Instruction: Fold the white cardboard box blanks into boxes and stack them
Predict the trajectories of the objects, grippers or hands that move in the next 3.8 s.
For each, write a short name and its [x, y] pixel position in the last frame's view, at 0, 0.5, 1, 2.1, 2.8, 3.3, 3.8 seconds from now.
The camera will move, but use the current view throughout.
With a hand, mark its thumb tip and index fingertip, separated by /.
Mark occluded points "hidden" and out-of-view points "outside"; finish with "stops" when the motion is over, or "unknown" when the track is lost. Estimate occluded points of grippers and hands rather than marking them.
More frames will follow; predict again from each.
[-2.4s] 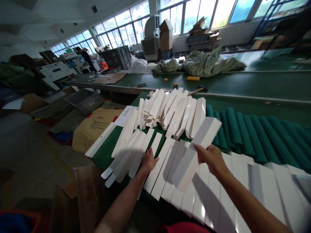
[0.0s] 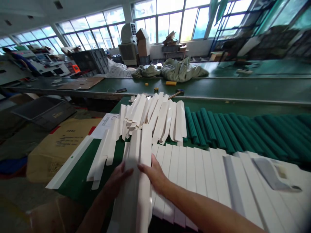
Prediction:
long white cardboard box: [115, 176] [115, 176] [115, 176] [115, 176] [120, 173] [253, 168] [243, 146]
bunch of white box blanks: [137, 175] [180, 124] [183, 124] stops
bunch of white box blanks: [103, 155] [103, 155] [106, 141] [173, 116] [168, 121] stops
left hand: [134, 168]/[136, 161] [166, 127]/[157, 120] [111, 148]/[93, 144] [170, 123]/[157, 112] [122, 155]/[119, 159] [208, 141]/[219, 150] [249, 164]/[210, 125]
right hand: [140, 164]/[142, 153] [184, 115]/[188, 121] [174, 136]/[176, 129] [180, 164]/[180, 170] [189, 172]/[188, 177] [237, 176]/[252, 152] [207, 158]/[205, 146]

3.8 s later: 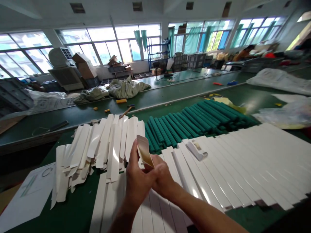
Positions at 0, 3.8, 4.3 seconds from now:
long white cardboard box: [145, 157] [152, 150] [158, 160]
left hand: [160, 166]/[134, 142] [157, 151]/[150, 135] [156, 143]/[156, 135]
right hand: [142, 174]/[140, 162] [163, 141]/[155, 140] [162, 139]/[161, 138]

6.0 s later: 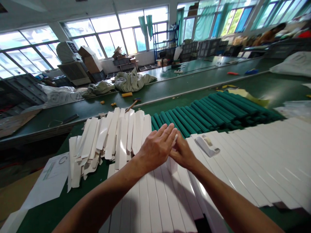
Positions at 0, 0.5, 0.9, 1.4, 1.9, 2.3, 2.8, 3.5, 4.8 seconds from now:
long white cardboard box: [173, 157] [175, 156] [174, 159] [176, 160] [169, 157] [171, 156] [170, 156] [174, 150] [95, 208]
bundle of green rods: hidden hidden hidden hidden hidden hidden hidden [146, 134] [154, 129]
left hand: [172, 143]/[177, 132] [172, 143]/[178, 132] [170, 145]/[178, 134] [172, 145]/[180, 134] [169, 140]/[174, 127] [175, 142]/[181, 133] [174, 143]/[171, 125] [184, 159]/[178, 140] [104, 170]/[96, 170]
right hand: [163, 147]/[165, 133] [216, 144]/[214, 148] [212, 144]/[216, 146] [213, 153]/[219, 156] [204, 153]/[209, 155] [187, 136]/[186, 138] [177, 138]/[179, 139] [177, 148]/[181, 152] [153, 142]/[151, 136]

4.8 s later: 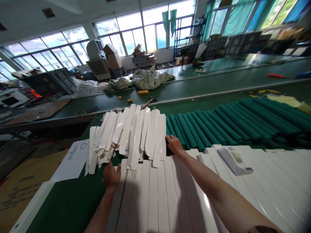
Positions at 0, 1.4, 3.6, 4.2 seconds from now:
long white cardboard box: [106, 197] [113, 186] stops
long white cardboard box: hidden [185, 149] [193, 164] [177, 153]
bundle of green rods: [171, 131] [253, 200] [245, 114] hidden
left hand: [118, 163]/[111, 162] [185, 154]/[195, 152] [203, 162]/[183, 144] unknown
right hand: [168, 144]/[166, 138] [243, 181]/[247, 165] [261, 65]/[242, 75] [190, 147]/[178, 141]

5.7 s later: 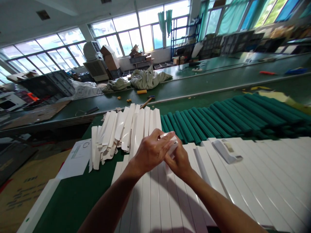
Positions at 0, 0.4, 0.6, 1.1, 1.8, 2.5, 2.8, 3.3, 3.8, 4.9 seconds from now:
long white cardboard box: [170, 152] [170, 154] [171, 154] [179, 153] [182, 156] [183, 159] [177, 154] [183, 147] [178, 146] [183, 152]
left hand: [171, 143]/[174, 133] [173, 147]/[177, 137] [169, 147]/[177, 137] [172, 149]/[179, 137] [173, 150]/[179, 140] [174, 151]/[180, 141] [176, 148]/[180, 136] [183, 147]/[185, 131] [180, 146]/[173, 126] [169, 157]/[160, 140]
right hand: [164, 152]/[172, 133] [163, 153]/[168, 134] [164, 153]/[168, 134] [175, 161]/[178, 138] [233, 147]/[234, 153] [234, 160]/[240, 163] [233, 157]/[241, 162] [199, 146]/[198, 147] [180, 140]/[184, 136] [180, 150]/[189, 148]

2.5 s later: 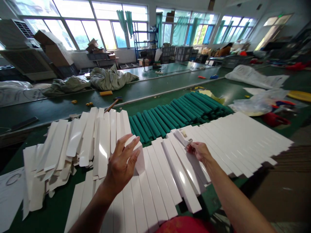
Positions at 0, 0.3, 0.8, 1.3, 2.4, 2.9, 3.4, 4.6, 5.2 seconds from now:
long white cardboard box: [86, 195] [86, 195] [86, 195] [86, 195] [86, 195] [86, 195] outside hidden hidden
long white cardboard box: [138, 157] [134, 154] [139, 146] [135, 146] [149, 148] [159, 182] [133, 205] outside outside
row of long white boxes: [134, 197] [134, 197] [134, 197] [134, 197] [134, 197] [114, 219] outside outside outside
left hand: [136, 151]/[140, 139] [138, 147]/[140, 135] [143, 145]/[143, 129] [142, 144]/[131, 126] [135, 158]/[124, 143] [148, 189]/[144, 173] [115, 221]/[111, 199] outside [94, 197]/[76, 188]
right hand: [188, 143]/[192, 144] [187, 141]/[192, 143] [155, 140]/[156, 141] [138, 139]/[144, 134] [147, 148]/[155, 143] [151, 169]/[157, 167] [128, 196]/[134, 191] outside/[80, 227] [108, 209]/[109, 215]

